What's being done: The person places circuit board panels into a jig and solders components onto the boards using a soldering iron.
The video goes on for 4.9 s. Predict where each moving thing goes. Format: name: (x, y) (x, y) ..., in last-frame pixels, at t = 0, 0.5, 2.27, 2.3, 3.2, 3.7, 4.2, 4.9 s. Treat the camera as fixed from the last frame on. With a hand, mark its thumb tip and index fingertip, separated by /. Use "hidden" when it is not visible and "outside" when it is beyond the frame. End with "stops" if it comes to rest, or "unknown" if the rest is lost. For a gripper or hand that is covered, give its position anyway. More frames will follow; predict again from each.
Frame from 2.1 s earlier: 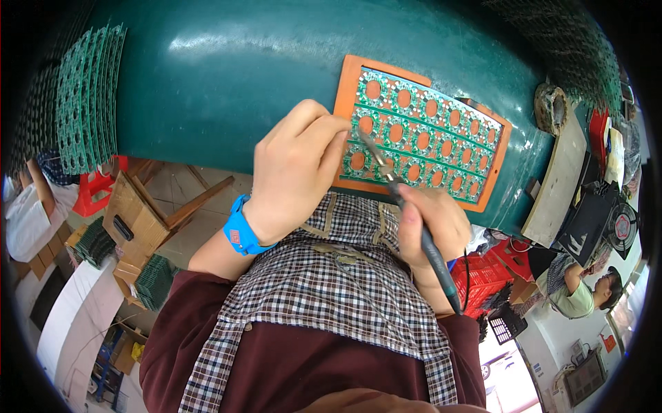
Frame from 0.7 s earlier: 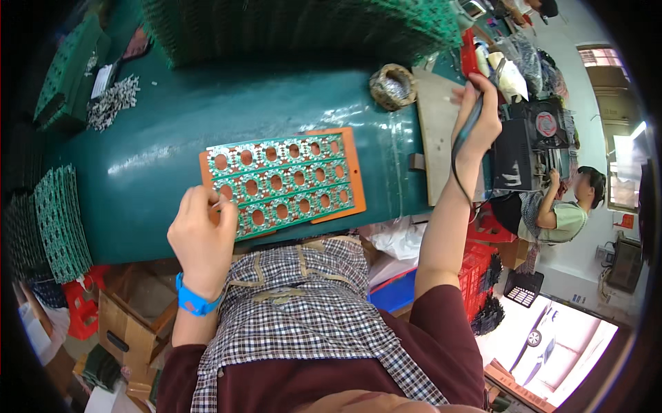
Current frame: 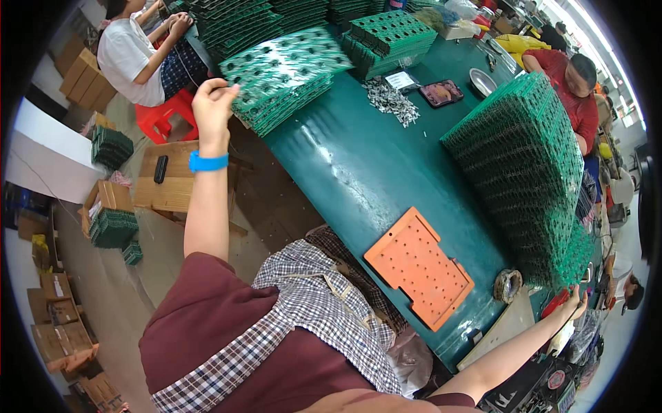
soldering iron: (579, 296) (536, 374) (467, 279) (469, 280) (469, 286) (451, 387) outside (465, 309)
green circuit board panel: (287, 64) (301, 86) stops
green circuit board panel: hidden (529, 282) (426, 266) stops
gray metal plate: (504, 328) (504, 328) (504, 328) (504, 328) (504, 328) (489, 339) (478, 340) (407, 268)
left hand: (240, 86)/(230, 82) (217, 89)/(219, 94) (375, 261)/(396, 263) (375, 261)/(396, 263) (374, 261)/(393, 258) (342, 193)/(352, 188) (382, 195)/(391, 198) (372, 205)/(376, 188)
right hand: (576, 286)/(581, 289) (546, 337)/(560, 342) (451, 289)/(460, 269) (451, 290)/(461, 270) (454, 298)/(465, 277) (464, 376)/(459, 389) (472, 401)/(474, 405) (457, 303)/(462, 301)

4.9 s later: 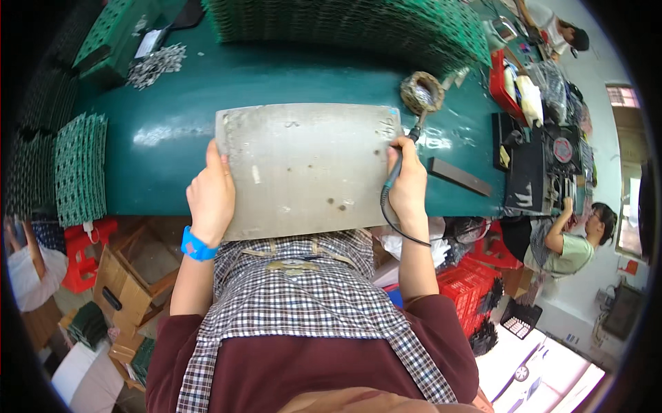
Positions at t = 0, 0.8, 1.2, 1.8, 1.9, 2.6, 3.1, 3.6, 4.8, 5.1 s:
soldering iron: (407, 148) (487, 260) (472, 229) (392, 200) (389, 199) (387, 196) (388, 201) (398, 219) (390, 233) (391, 238)
gray metal plate: (308, 168) (474, 183) (460, 159) stops
thin solder wire: hidden hidden hidden (334, 150) (334, 151) (337, 153) (331, 158) (341, 175) (343, 190) (333, 194)
left hand: (219, 157)/(210, 141) (98, 126)/(108, 115) (297, 68)/(296, 62) (321, 161)/(325, 151) (322, 162)/(326, 152) (324, 164)/(333, 152) (319, 171)/(325, 160) (325, 187)/(332, 172) (328, 203)/(338, 189) (320, 206)/(329, 193)
right hand: (392, 150)/(396, 143) (488, 243)/(499, 248) (478, 237)/(484, 219) (382, 192)/(388, 186) (378, 194)/(385, 185) (377, 194)/(384, 184) (385, 199)/(388, 184) (395, 215)/(396, 205) (389, 227)/(388, 218) (393, 234)/(390, 224)

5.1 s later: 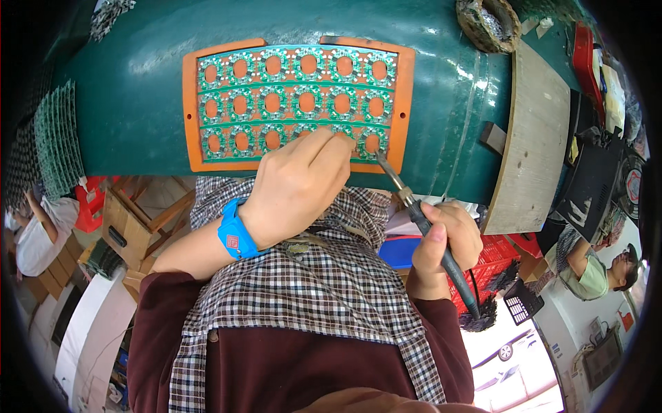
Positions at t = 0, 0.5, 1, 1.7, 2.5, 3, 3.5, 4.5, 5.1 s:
soldering iron: (424, 223) (429, 211) (424, 192) (420, 161) (439, 169) (437, 192) (406, 191) (406, 213) (409, 223)
thin solder wire: (359, 146) (362, 136) (361, 119) (348, 72) (352, 104) (354, 107) (354, 110) (355, 134) (352, 135)
left hand: (339, 158)/(352, 144) (339, 151)/(348, 140) (338, 130)/(351, 112) (327, 93)/(335, 80) (330, 122)/(343, 107) (333, 128)/(342, 115) (334, 127)/(347, 112) (335, 145)/(348, 133) (330, 149)/(340, 136)
right hand: (428, 219)/(428, 203) (430, 206)/(429, 191) (425, 182)/(426, 166) (422, 151)/(422, 136) (441, 160)/(446, 143) (443, 196)/(445, 175) (399, 192)/(402, 178) (412, 214)/(415, 200) (411, 222)/(413, 207)

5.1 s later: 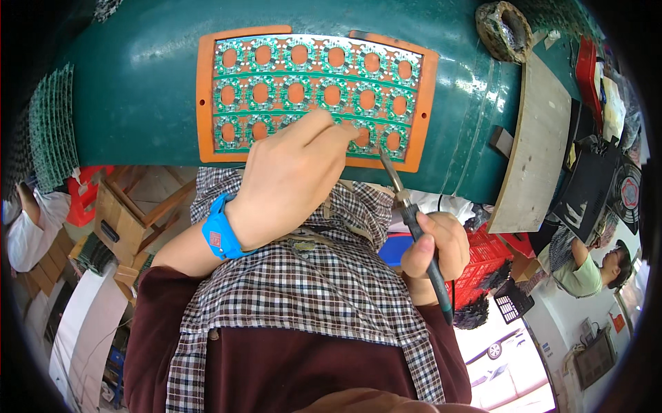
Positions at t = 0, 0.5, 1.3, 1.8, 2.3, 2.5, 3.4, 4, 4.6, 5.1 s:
soldering iron: (415, 227) (410, 219) (414, 192) (423, 167) (421, 160) (403, 152) (404, 208) (395, 213) (396, 184) (398, 156)
thin solder wire: (362, 134) (358, 143) (354, 110) (348, 74) (340, 66) (342, 68) (343, 128) (338, 137) (341, 110) (333, 77)
left hand: (337, 148)/(349, 135) (339, 155)/(346, 143) (336, 125)/(344, 112) (329, 94)/(334, 80) (323, 93)/(327, 78) (327, 88)/(330, 73) (323, 141)/(336, 129) (322, 149)/(331, 138) (323, 123)/(331, 109) (316, 92)/(321, 77)
right hand: (418, 227)/(419, 211) (417, 220)/(417, 207) (418, 188)/(418, 176) (425, 161)/(426, 145) (421, 154)/(423, 138) (403, 144)/(405, 127) (412, 206)/(412, 194) (399, 210)/(399, 198) (400, 180)/(401, 166) (401, 154)/(401, 135)

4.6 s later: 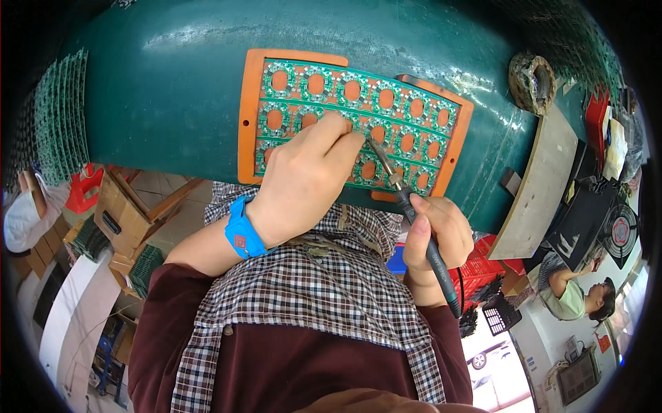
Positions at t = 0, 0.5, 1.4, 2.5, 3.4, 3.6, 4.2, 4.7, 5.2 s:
soldering iron: (411, 213) (416, 190) (415, 221) (395, 233) (403, 213) (409, 188) (391, 176) (390, 205) (394, 231)
thin solder wire: (366, 137) (363, 106) (351, 131) (346, 160) (349, 137) (343, 100) (334, 92) (336, 124) (339, 148)
left hand: (348, 148)/(357, 136) (345, 118)/(352, 105) (342, 141)/(340, 133) (334, 170)/(335, 162) (330, 144)/(337, 135) (330, 117)/(331, 107) (319, 106)/(323, 96) (323, 140)/(325, 132) (325, 160)/(329, 153)
right hand: (414, 210)/(416, 196) (420, 188)/(421, 171) (420, 217)/(421, 204) (402, 234)/(401, 223) (406, 210)/(409, 196) (412, 188)/(416, 170) (392, 172)/(395, 155) (398, 205)/(399, 191) (401, 227)/(402, 215)

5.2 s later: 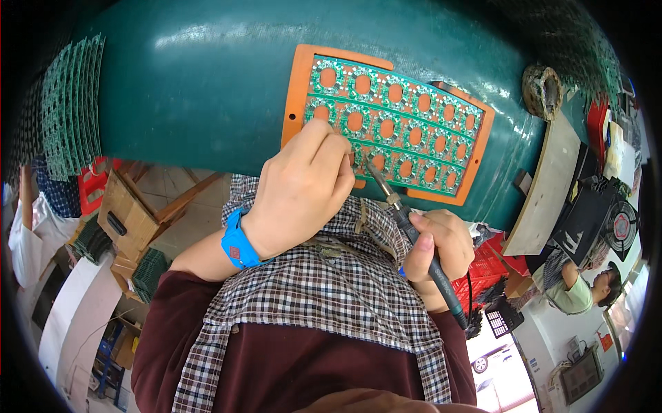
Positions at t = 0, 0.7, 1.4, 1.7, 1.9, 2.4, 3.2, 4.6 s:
soldering iron: (410, 229) (398, 224) (401, 201) (424, 192) (411, 175) (398, 173) (389, 198) (392, 221)
thin solder wire: (354, 147) (345, 150) (353, 126) (343, 102) (351, 89) (335, 81) (337, 115) (344, 147)
left hand: (340, 158)/(344, 151) (333, 161)/(338, 152) (339, 137)/(344, 128) (332, 114)/(334, 106) (336, 101)/(339, 93) (320, 97)/(323, 86) (327, 133)/(325, 123) (326, 156)/(336, 146)
right hand: (417, 225)/(418, 213) (402, 225)/(402, 212) (404, 198)/(407, 184) (426, 192)/(427, 176) (415, 169)/(417, 153) (403, 170)/(406, 153) (393, 196)/(394, 182) (396, 219)/(397, 206)

